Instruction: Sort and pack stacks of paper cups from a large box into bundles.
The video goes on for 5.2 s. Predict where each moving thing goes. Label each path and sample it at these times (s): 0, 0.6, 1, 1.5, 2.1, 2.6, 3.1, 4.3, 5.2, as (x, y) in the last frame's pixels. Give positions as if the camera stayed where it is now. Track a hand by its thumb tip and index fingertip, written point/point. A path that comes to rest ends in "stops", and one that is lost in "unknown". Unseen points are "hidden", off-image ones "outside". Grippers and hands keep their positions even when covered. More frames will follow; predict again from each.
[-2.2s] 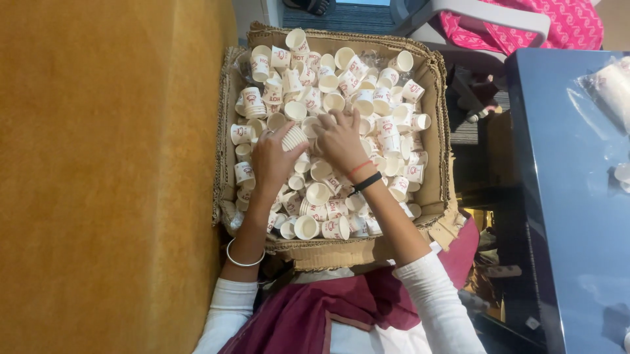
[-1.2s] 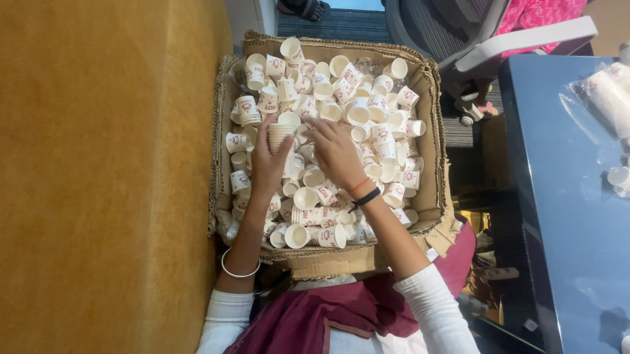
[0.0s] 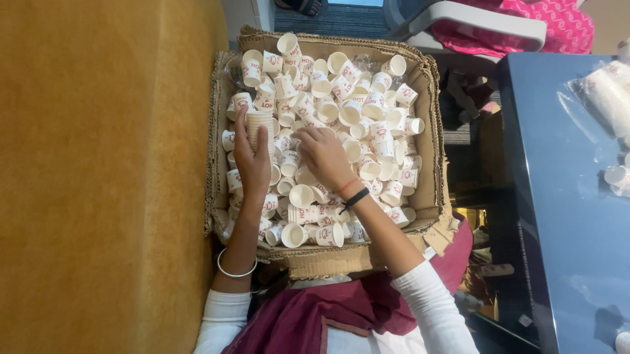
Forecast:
stack of nested paper cups: (260, 131) (268, 132) (278, 133) (313, 149) (290, 140) (300, 141) (298, 140) (319, 151) (319, 153)
white printed paper cup: hidden hidden (311, 122) (329, 136) hidden hidden hidden hidden hidden
left hand: (264, 126)/(242, 104) (271, 127)/(258, 110) (277, 133)/(268, 115) (317, 160)/(316, 126) (290, 135)/(285, 120) (304, 146)/(299, 126) (301, 142)/(297, 125) (320, 168)/(318, 136) (311, 158)/(312, 130)
right hand: (303, 149)/(294, 136) (293, 148)/(286, 146) (323, 126)/(319, 118) (340, 140)/(336, 117) (313, 201)/(306, 177) (350, 169)/(345, 166) (320, 178)/(324, 167) (359, 139)/(359, 129) (293, 188)/(347, 128)

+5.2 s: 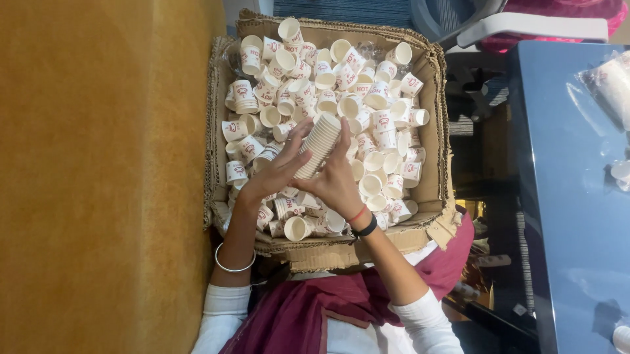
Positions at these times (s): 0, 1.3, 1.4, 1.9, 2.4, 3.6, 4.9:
stack of nested paper cups: (317, 146) (346, 143) (349, 145) (386, 149) (423, 172) (422, 182) (364, 192)
clear plastic sleeve: (231, 56) (236, 45) (240, 47) (313, 145) (334, 161) (341, 168) (378, 185)
left hand: (309, 150)/(309, 121) (251, 59)/(236, 46) (243, 53)/(233, 44) (294, 125)/(295, 111) (314, 150)/(309, 120) (355, 179)/(363, 153) (376, 217)/(373, 162)
right hand: (290, 181)/(345, 119) (320, 164)/(392, 128) (324, 162)/(398, 129) (351, 162)/(439, 147) (385, 176)/(488, 190) (375, 184)/(506, 204) (380, 190)/(371, 184)

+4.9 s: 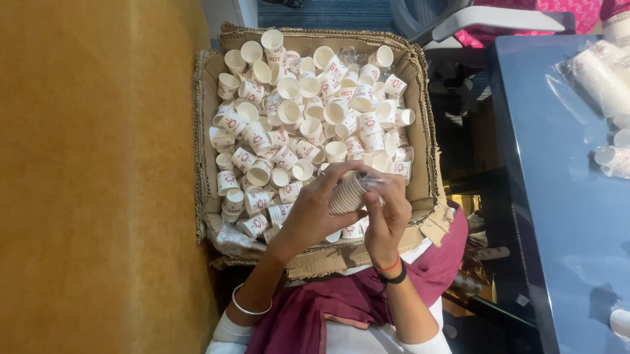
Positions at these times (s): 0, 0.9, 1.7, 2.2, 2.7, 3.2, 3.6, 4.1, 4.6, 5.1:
stack of nested paper cups: (349, 193) (370, 190) (471, 225) outside outside hidden hidden hidden hidden hidden
clear plastic sleeve: (362, 185) (370, 190) (471, 225) outside outside hidden hidden hidden hidden hidden
stack of nested paper cups: hidden hidden hidden hidden hidden hidden hidden hidden (297, 151) (313, 152)
left hand: (363, 216)/(357, 162) (370, 200)/(368, 184) (398, 239)/(379, 199) (372, 198)/(361, 174) (351, 164)/(349, 143) (317, 178)/(301, 148) (313, 182)/(301, 153) (309, 174)/(297, 150) (293, 148)/(297, 138) (301, 148)/(304, 144)
right hand: (365, 190)/(356, 184) (422, 205)/(426, 169) (467, 241)/(454, 219) (615, 338)/outside outside (370, 184)/(381, 160) (319, 167)/(310, 142) (321, 159)/(301, 142) (320, 147)/(310, 139) (330, 142)/(320, 133)

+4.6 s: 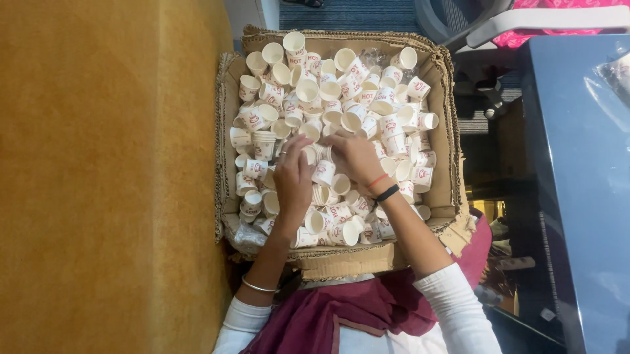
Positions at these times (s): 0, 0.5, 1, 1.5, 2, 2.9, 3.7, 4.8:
stack of nested paper cups: (308, 155) (324, 156) (320, 164) (321, 163) (318, 155) (294, 154) (300, 158) (337, 169)
short stack of paper cups: hidden hidden (330, 126) (330, 135) (326, 141) hidden hidden hidden
left hand: (304, 152)/(308, 142) (313, 152)/(316, 148) (338, 174)/(328, 152) (335, 167)/(316, 144) (329, 162)/(311, 140) (298, 148)/(289, 133) (305, 151)/(296, 134) (350, 188)/(346, 147)
right hand: (332, 151)/(322, 143) (343, 146)/(332, 137) (329, 157)/(329, 125) (343, 140)/(341, 121) (336, 147)/(332, 134) (333, 160)/(323, 146) (322, 196)/(303, 193) (359, 157)/(336, 141)

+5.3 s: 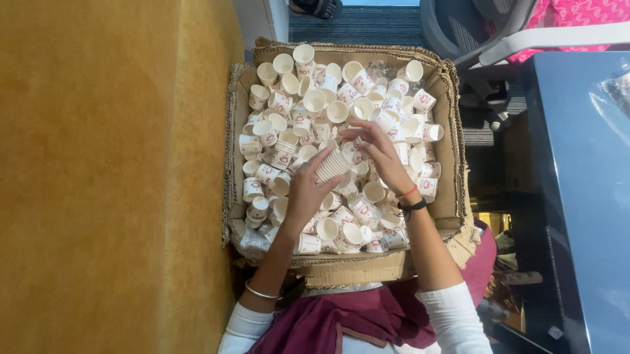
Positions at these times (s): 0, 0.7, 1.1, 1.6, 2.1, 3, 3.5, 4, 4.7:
stack of nested paper cups: (332, 166) (301, 151) (300, 152) (337, 168) (346, 184) (348, 182) (352, 197) (344, 178) (317, 165)
short stack of paper cups: hidden hidden hidden (394, 151) (371, 164) hidden hidden hidden hidden
left hand: (342, 177)/(330, 145) (314, 157)/(280, 130) (314, 158)/(284, 131) (342, 179)/(331, 144) (348, 200)/(346, 164) (350, 202)/(351, 163) (354, 217)/(360, 181) (348, 191)/(351, 162) (310, 160)/(319, 146)
right hand: (364, 145)/(354, 122) (317, 249)/(299, 233) (316, 236)/(308, 220) (404, 159)/(394, 156) (382, 171)/(371, 164) (398, 163)/(390, 155) (358, 169)/(360, 148) (358, 174)/(362, 142) (338, 189)/(333, 157)

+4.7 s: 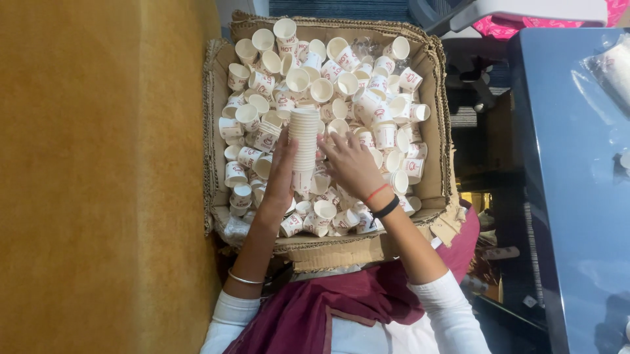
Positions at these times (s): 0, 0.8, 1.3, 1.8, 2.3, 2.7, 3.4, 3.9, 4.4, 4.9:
stack of nested paper cups: (303, 146) (306, 145) (310, 148) (300, 137) (320, 147) (318, 145) (315, 143) (319, 148) (319, 145) (311, 136)
white printed paper cup: hidden hidden hidden (347, 115) (347, 116) (335, 122) hidden hidden hidden hidden
handful of paper cups: hidden hidden hidden hidden hidden hidden hidden (368, 123) (357, 138) (352, 117)
left hand: (296, 140)/(305, 125) (298, 140)/(297, 121) (307, 142)/(305, 123) (308, 144)/(288, 122) (327, 163)/(314, 128) (327, 162)/(311, 128) (323, 159)/(306, 127) (318, 150)/(314, 131) (327, 159)/(313, 130) (317, 149)/(300, 121)
right hand: (326, 170)/(320, 137) (316, 156)/(320, 130) (312, 159)/(316, 132) (344, 124)/(350, 101) (352, 118)/(356, 97) (348, 121)/(340, 106) (343, 138)/(336, 138) (389, 105)/(369, 98) (369, 129)/(354, 107) (358, 113)/(361, 95)

